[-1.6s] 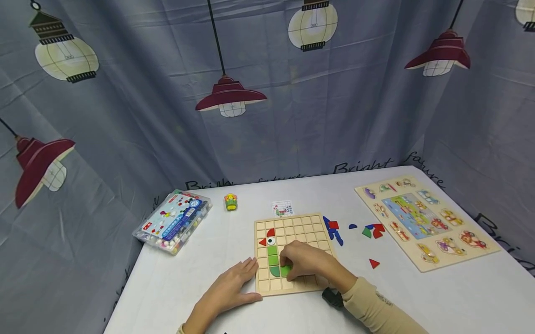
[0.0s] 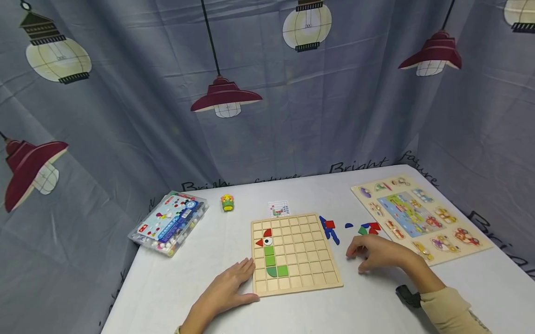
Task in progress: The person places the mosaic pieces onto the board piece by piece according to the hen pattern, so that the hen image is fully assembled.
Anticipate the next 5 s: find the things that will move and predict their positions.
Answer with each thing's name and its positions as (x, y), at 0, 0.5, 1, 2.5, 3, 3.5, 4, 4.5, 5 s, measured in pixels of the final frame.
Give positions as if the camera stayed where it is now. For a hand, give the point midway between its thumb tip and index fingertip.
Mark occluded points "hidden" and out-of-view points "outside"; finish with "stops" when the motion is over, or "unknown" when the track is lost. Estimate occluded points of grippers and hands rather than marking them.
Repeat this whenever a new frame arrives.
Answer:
red triangle tile: hidden (369, 261) (370, 261) (327, 262) (300, 268) (285, 281) stops
right hand: (358, 267) (368, 266) (372, 264) (330, 265) (302, 273) (289, 286) (288, 293) (289, 290) (290, 282)

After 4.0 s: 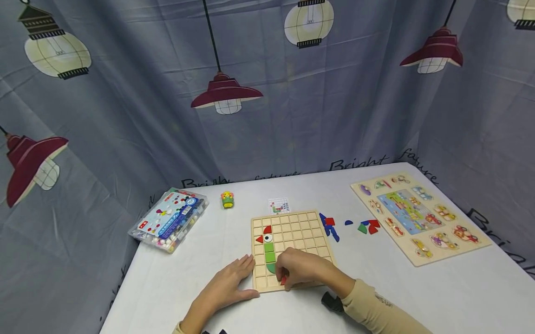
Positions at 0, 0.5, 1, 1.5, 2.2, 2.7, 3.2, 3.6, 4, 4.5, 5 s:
right hand: (288, 289) (290, 287) (290, 279) (298, 265) (319, 238) (345, 223) (365, 228) (366, 231) (365, 231) (365, 233) (360, 231)

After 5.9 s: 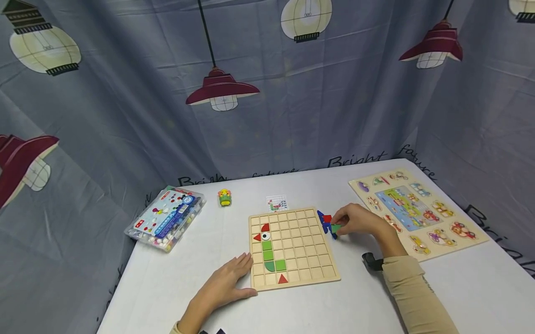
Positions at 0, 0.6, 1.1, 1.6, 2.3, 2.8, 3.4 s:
dark green quarter-circle tile: (335, 228) (315, 239) (299, 253) (292, 262) stops
right hand: (340, 232) (320, 243) (305, 258) (297, 266) (295, 268) (294, 267) (309, 251)

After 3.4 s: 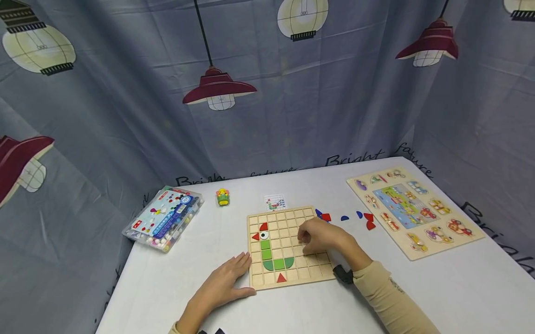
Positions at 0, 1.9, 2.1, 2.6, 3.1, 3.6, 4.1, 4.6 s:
red quarter-circle tile: (370, 225) (369, 223) (367, 223) (363, 224) (358, 223) (344, 223) (330, 225) (311, 228)
right hand: (307, 249) (373, 228) (370, 229) (369, 229) (363, 228) (349, 227) (335, 229) (316, 233)

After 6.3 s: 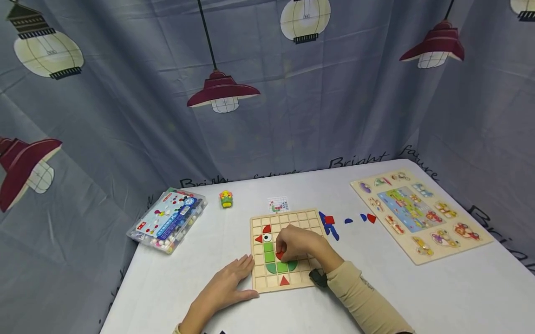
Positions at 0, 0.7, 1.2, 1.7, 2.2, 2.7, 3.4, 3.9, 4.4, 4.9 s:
right hand: (286, 261) (285, 258) (288, 253) (294, 249) (313, 235) (335, 223) (336, 222) (336, 223) (339, 224) (334, 223)

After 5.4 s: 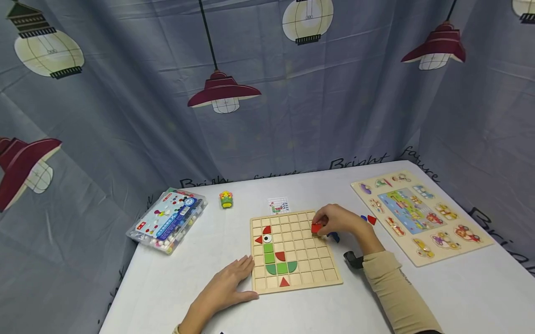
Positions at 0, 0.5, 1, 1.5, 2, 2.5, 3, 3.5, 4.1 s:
red square tile: (316, 228) (294, 249) (291, 255) stops
right hand: (320, 232) (301, 252) (296, 259) (295, 259) (296, 259) (303, 252) (331, 231) (369, 221) (373, 223)

